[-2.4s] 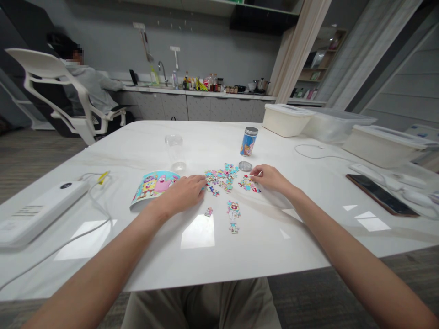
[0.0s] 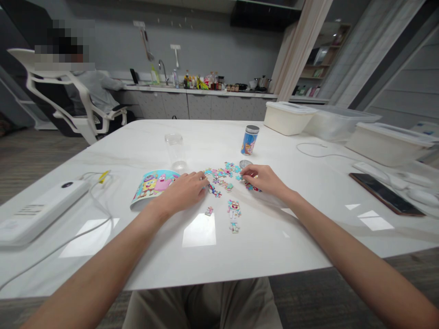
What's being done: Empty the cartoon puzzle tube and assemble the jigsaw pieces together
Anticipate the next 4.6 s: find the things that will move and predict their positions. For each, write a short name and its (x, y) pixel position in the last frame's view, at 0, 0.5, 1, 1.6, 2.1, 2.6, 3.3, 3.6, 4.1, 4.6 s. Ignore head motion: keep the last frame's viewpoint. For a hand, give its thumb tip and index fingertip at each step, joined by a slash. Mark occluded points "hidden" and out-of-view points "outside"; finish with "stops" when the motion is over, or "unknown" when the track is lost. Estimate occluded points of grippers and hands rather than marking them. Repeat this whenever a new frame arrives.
small pink jigsaw piece: (209, 211) (209, 211) (209, 211) (209, 211) (209, 211) (209, 211) (209, 211) (209, 211) (210, 209) (217, 206)
left hand: (202, 188)/(207, 187) (202, 188)/(205, 188) (202, 188)/(205, 187) (202, 188)/(205, 188) (205, 188)/(207, 185) (205, 188)/(208, 186) (205, 187)/(208, 186) (214, 208)/(213, 206) (211, 211)/(208, 208) (218, 209)/(217, 209)
right hand: (246, 178)/(240, 178) (237, 190)/(227, 188) (234, 188)/(229, 186) (234, 187)/(230, 187) (235, 188)/(233, 188) (235, 187)/(236, 189) (238, 196)/(233, 195) (239, 193)/(236, 191) stops

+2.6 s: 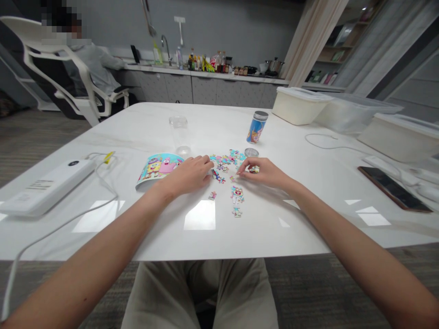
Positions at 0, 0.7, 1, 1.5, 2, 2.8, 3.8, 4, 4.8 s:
small pink jigsaw piece: (213, 196) (213, 196) (212, 195) (213, 193) (220, 191) (222, 191) hidden hidden hidden
pink and white jigsaw piece: (238, 176) (239, 180) (240, 179) (241, 178) (241, 179) (243, 185) (243, 189) (243, 192) (240, 195)
left hand: (208, 173)/(211, 172) (209, 173)/(211, 172) (217, 193)/(216, 191) (213, 196)/(211, 192) (221, 194)/(220, 195) (220, 193)/(221, 194) (226, 214)/(236, 214) stops
right hand: (239, 174)/(240, 176) (241, 183)/(236, 181) (242, 180)/(239, 178) (245, 181)/(240, 178) (245, 181)/(239, 181) (244, 184)/(245, 183) (244, 190)/(242, 191) (246, 196)/(243, 196) (242, 198)/(242, 202)

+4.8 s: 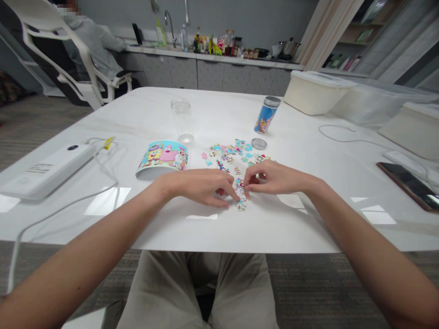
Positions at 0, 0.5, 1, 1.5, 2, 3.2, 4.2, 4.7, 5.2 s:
small pink jigsaw piece: hidden hidden hidden hidden (222, 181) (224, 187) (246, 196) (249, 202) (246, 207)
pink and white jigsaw piece: (245, 187) (248, 195) (246, 199) (245, 200) (245, 199) (244, 197) hidden hidden hidden
left hand: (228, 207)/(239, 207) (228, 207)/(238, 208) (227, 207)/(239, 207) (228, 208)/(240, 207) (218, 189)/(222, 186) (217, 190)/(221, 187) (246, 197)/(235, 193) (220, 187)/(209, 192) (231, 206)/(242, 205)
right hand: (247, 190)/(247, 195) (263, 201)/(246, 194) (259, 216)/(242, 204) (260, 218)/(243, 206) (262, 216)/(244, 205) (258, 219)/(242, 205) (265, 210)/(247, 201) (259, 211)/(246, 207) (258, 213)/(246, 210)

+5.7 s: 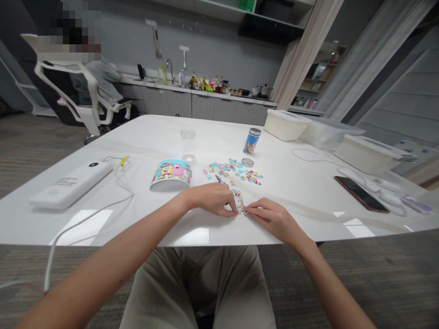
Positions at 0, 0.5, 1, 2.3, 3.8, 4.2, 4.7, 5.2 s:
left hand: (233, 214)/(238, 218) (233, 215)/(237, 218) (233, 216)/(238, 218) (232, 216)/(237, 217) (235, 214)/(230, 195) (234, 214)/(231, 195) (234, 213)/(230, 192) (232, 213)/(228, 192)
right hand: (252, 215)/(243, 213) (250, 215)/(243, 215) (249, 217)/(240, 215) (249, 219)/(240, 215) (248, 215)/(241, 203) (247, 215)/(241, 204) (246, 216)/(239, 202) (250, 174)/(247, 174)

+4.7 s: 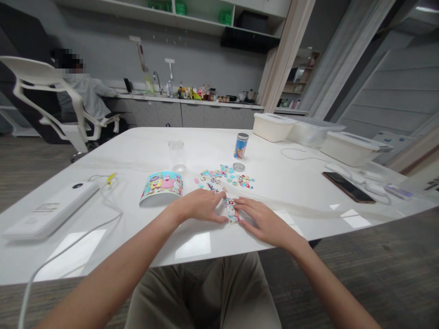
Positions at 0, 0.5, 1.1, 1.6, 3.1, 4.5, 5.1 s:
left hand: (228, 221)/(224, 199) (226, 221)/(222, 200) (209, 196)/(206, 187) (209, 195)/(211, 195) (212, 198)/(212, 194) (210, 195)/(210, 194) (203, 187)/(201, 188)
right hand: (240, 223)/(232, 209) (242, 179)/(239, 179) (238, 182)/(237, 183) (235, 184)/(232, 184) (232, 184)/(228, 186) (236, 183)/(229, 183) (234, 181)/(230, 183)

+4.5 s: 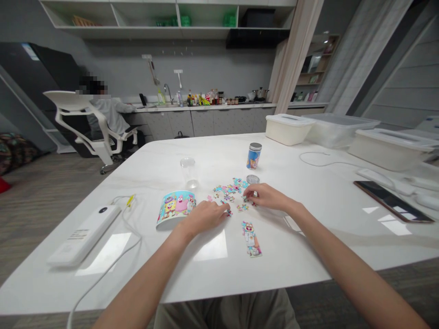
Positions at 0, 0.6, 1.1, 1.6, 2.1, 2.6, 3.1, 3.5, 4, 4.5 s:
left hand: (225, 214)/(224, 211) (216, 206)/(215, 205) (219, 209)/(219, 206) (221, 210)/(221, 206) (222, 210)/(222, 207) (220, 212)/(221, 207) (224, 206)/(220, 201) (239, 215)/(230, 208) (238, 213)/(231, 208) (232, 214)/(230, 212)
right hand: (251, 198)/(244, 199) (249, 198)/(244, 199) (250, 201)/(247, 202) (249, 201)/(245, 200) (249, 201)/(244, 202) (250, 202)/(249, 204) (245, 201)/(240, 205) (239, 207)/(239, 212) (239, 208)/(240, 213) (243, 204)/(241, 207)

